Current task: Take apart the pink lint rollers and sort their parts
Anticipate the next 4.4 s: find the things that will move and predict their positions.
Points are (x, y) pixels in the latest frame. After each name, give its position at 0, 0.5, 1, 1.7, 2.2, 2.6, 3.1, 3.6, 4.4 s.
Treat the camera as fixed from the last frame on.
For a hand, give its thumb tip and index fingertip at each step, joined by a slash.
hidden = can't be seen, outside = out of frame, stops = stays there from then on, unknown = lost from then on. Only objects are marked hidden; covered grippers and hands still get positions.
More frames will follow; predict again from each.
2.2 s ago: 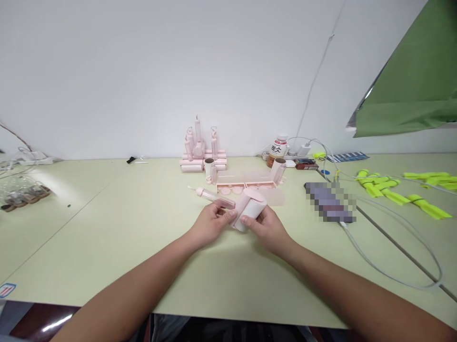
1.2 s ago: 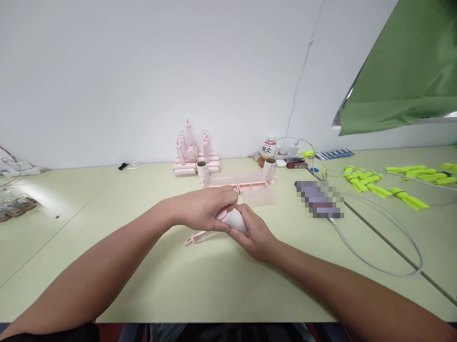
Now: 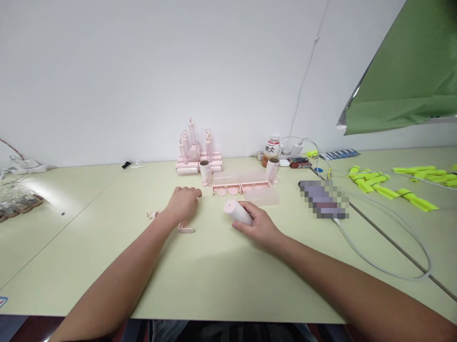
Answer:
white adhesive paper roll: (239, 213) (237, 223) (237, 226) (240, 220) (239, 227) (224, 210) (225, 210) (219, 201) (220, 203)
pink roller holder frame: (185, 224) (188, 212) stops
round pink end cap: (230, 206) (224, 219) (223, 225) (214, 210) hidden hidden hidden hidden hidden
round pink end cap: hidden hidden hidden hidden hidden (235, 227) (235, 227) (238, 223) (263, 220)
left hand: (198, 202)/(203, 201) (225, 221)/(227, 215) (221, 228)/(224, 220) (217, 215)/(216, 212) (225, 217)/(227, 217) (212, 200)/(211, 205) (213, 201)/(210, 208) (207, 196)/(204, 203) (208, 198)/(207, 204)
right hand: (234, 223)/(233, 207) (234, 233)/(227, 216) (236, 236)/(228, 220) (237, 231)/(231, 215) (236, 222)/(231, 227) (239, 217)/(233, 224) (239, 219)/(231, 221) (240, 226)/(238, 225) (276, 220)/(276, 221)

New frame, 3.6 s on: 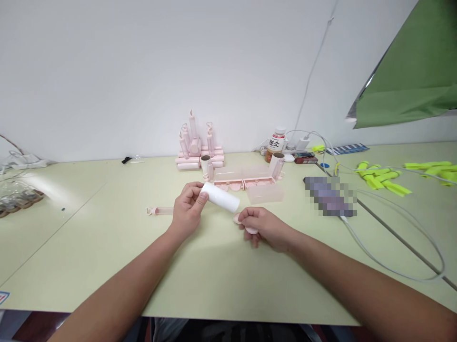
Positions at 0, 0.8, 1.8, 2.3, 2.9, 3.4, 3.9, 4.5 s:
white adhesive paper roll: (221, 198) (221, 199) (297, 177) (286, 184) stops
round pink end cap: (239, 219) (265, 216) hidden hidden (273, 212) stops
left hand: (208, 192)/(205, 200) (209, 195)/(208, 200) (290, 247)/(283, 217) (293, 245)/(280, 213) (274, 221)/(266, 195) (268, 177)/(258, 166) (262, 182)/(259, 163) (260, 184)/(263, 165)
right hand: (242, 223)/(240, 221) (279, 217)/(279, 218) (290, 171)/(298, 169) (278, 180)/(286, 180) (275, 183)/(284, 183) (310, 155)/(289, 156) (293, 152)/(274, 157) (290, 156)/(277, 161)

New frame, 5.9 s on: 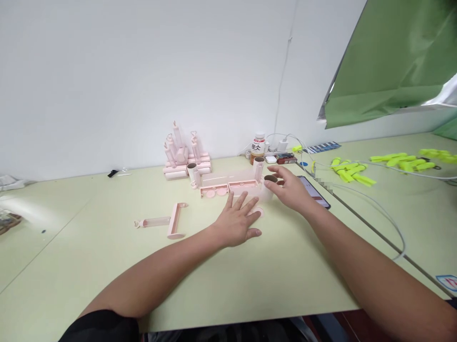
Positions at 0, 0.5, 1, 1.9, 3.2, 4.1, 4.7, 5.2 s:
pink roller holder frame: (174, 220) (174, 220) (174, 220) (205, 220) (220, 261) (235, 206) (240, 205) (253, 215)
clear pink handle tube: (156, 222) (156, 222) (156, 222) (189, 219) (218, 248) (206, 225) (215, 219) (232, 221)
round pink end cap: (245, 212) (245, 212) (245, 212) (245, 212) (245, 212) (245, 212) (243, 217) (244, 226)
round pink end cap: (258, 212) (258, 212) (258, 212) (258, 212) (258, 212) (258, 212) (254, 215) (261, 224)
left hand: (262, 231)/(261, 213) (260, 228)/(259, 213) (249, 216)/(252, 199) (203, 224)/(205, 218) (224, 254)/(215, 248) (219, 230)/(220, 227) (223, 223)/(224, 219) (234, 228)/(237, 226)
right hand: (265, 181)/(266, 170) (267, 185)/(263, 172) (268, 182)/(265, 172) (236, 215)/(236, 221) (227, 255)/(231, 256) (261, 215)/(258, 215) (239, 270)/(235, 230) (242, 293)/(235, 239)

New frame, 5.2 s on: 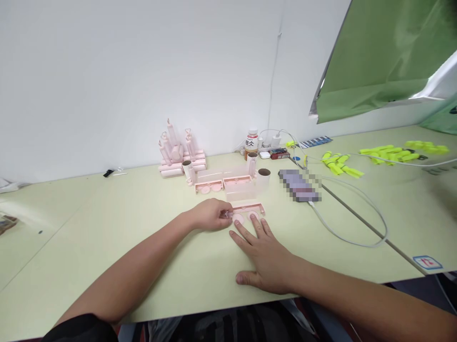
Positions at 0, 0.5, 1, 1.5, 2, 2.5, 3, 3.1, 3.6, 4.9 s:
clear pink handle tube: (226, 215) (228, 212) (227, 209) (202, 205) (207, 212) (212, 218) (206, 215) (213, 219) (229, 226) (262, 183)
pink handle cap with hanging loop: hidden hidden hidden hidden (217, 222) (227, 232) (232, 227) (237, 215) (238, 220) (272, 178)
round pink end cap: (238, 219) (239, 210) (239, 205) stops
round pink end cap: (253, 217) (255, 209) (253, 203) (252, 203) stops
left hand: (228, 222)/(231, 220) (227, 219)/(229, 218) (227, 216)/(234, 209) (217, 205)/(213, 209) (200, 193)/(211, 201) (224, 211)/(217, 223) (213, 204)/(211, 218) (224, 211)/(217, 222) (225, 219)/(229, 242) (232, 217)/(229, 224)
right hand: (236, 282)/(230, 233) (231, 271)/(225, 225) (231, 257)/(226, 218) (233, 252)/(229, 217) (212, 228)/(218, 227) (218, 245)/(232, 238) (225, 238)/(230, 236) (226, 225)/(231, 223) (227, 228)/(224, 222) (262, 180)/(266, 179)

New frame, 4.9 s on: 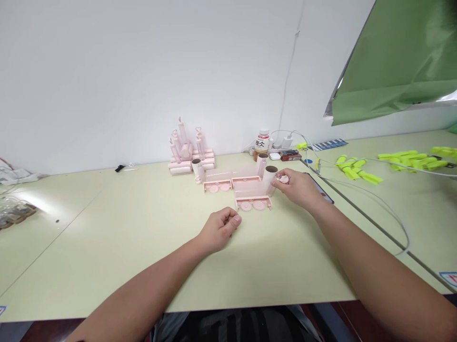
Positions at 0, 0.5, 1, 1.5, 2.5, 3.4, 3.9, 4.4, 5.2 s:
pink handle cap with hanging loop: (283, 180) (282, 179) (284, 184) (277, 190) (274, 191) (274, 191) (274, 191) hidden hidden
complete pink lint roller: (186, 152) (186, 152) (186, 152) (186, 152) (186, 152) (195, 151) (224, 139) (237, 180) (181, 178)
translucent pink roller cover: hidden hidden hidden hidden hidden hidden (227, 148) (249, 189) (207, 198)
left hand: (241, 217)/(237, 224) (241, 219)/(238, 225) (241, 221)/(239, 225) (241, 223)/(238, 228) (235, 207)/(233, 212) (201, 136)/(198, 138) (208, 111)/(207, 115) (176, 153)/(176, 167) (174, 177)/(173, 195)
right hand: (272, 181)/(276, 181) (270, 182)/(271, 174) (276, 188)/(282, 184) (278, 195)/(274, 187) (278, 189)/(281, 184) (287, 173)/(288, 176) (275, 176)/(277, 169) unknown

